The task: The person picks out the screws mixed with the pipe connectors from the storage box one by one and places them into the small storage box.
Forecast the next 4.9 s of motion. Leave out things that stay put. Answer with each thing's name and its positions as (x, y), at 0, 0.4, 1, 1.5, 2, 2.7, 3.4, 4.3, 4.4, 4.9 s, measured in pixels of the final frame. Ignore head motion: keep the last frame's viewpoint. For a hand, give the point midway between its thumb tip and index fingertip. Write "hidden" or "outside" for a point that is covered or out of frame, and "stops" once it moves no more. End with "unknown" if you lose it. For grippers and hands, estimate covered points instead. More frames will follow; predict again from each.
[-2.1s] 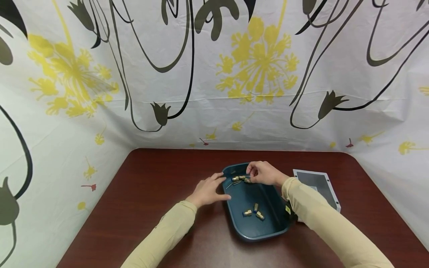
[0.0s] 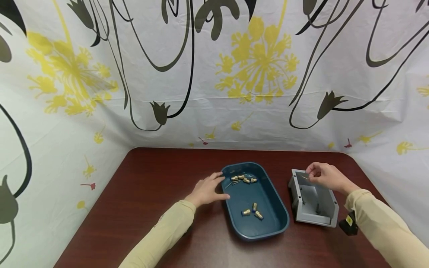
thin metal screw: (304, 177) (306, 192) stops
right hand: (312, 177) (315, 180) (309, 175) (275, 168) (246, 176) (238, 181) (238, 184) (239, 185) stops

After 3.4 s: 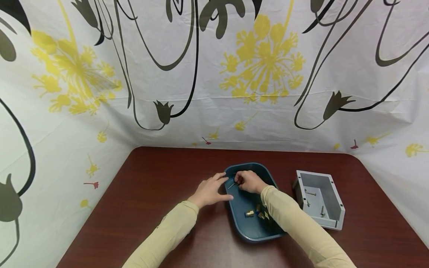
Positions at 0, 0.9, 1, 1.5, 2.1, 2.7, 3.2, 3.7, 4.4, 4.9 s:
thin metal screw: (237, 184) (238, 184) (238, 184) (238, 185) (246, 181) (257, 176) (270, 174) (286, 173) (309, 176) (309, 200)
right hand: (241, 184) (243, 186) (243, 187) (243, 188) (249, 180) (259, 174) (273, 172) (289, 171) (313, 175) (318, 181)

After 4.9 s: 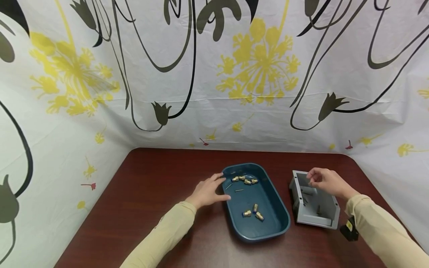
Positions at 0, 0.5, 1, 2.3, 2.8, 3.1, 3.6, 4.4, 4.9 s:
thin metal screw: (239, 190) (239, 190) (239, 190) (239, 190) (237, 191) (237, 190) (236, 191) (239, 186) (243, 179)
right hand: (313, 181) (302, 174) (266, 172) (240, 187) (239, 189) (239, 189) (239, 191) (242, 185) (247, 179)

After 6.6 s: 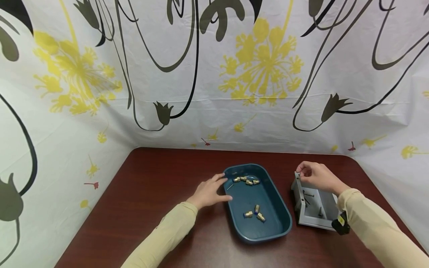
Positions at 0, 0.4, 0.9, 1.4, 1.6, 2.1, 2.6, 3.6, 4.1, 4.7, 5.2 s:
thin metal screw: (298, 178) (307, 178) (318, 198) (318, 198) (318, 198) (318, 198) (318, 198) (318, 198) (318, 198) (318, 198) hidden
thin metal screw: (231, 187) (231, 187) (231, 187) (231, 187) (231, 187) (231, 187) (231, 187) (233, 190) (235, 189) (243, 180) (252, 176)
right hand: (303, 177) (312, 178) (312, 181) (285, 170) (269, 169) (243, 178) (236, 184) (239, 190) (240, 189) (247, 179) (257, 175)

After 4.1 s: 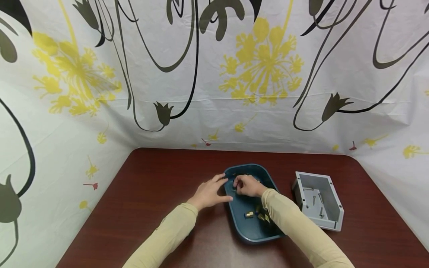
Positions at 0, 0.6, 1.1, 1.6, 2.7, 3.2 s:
thin metal screw: (236, 190) (243, 180) (253, 176) (265, 175) (302, 180) hidden
right hand: (241, 189) (248, 180) (258, 175) (271, 174) (308, 180) unknown

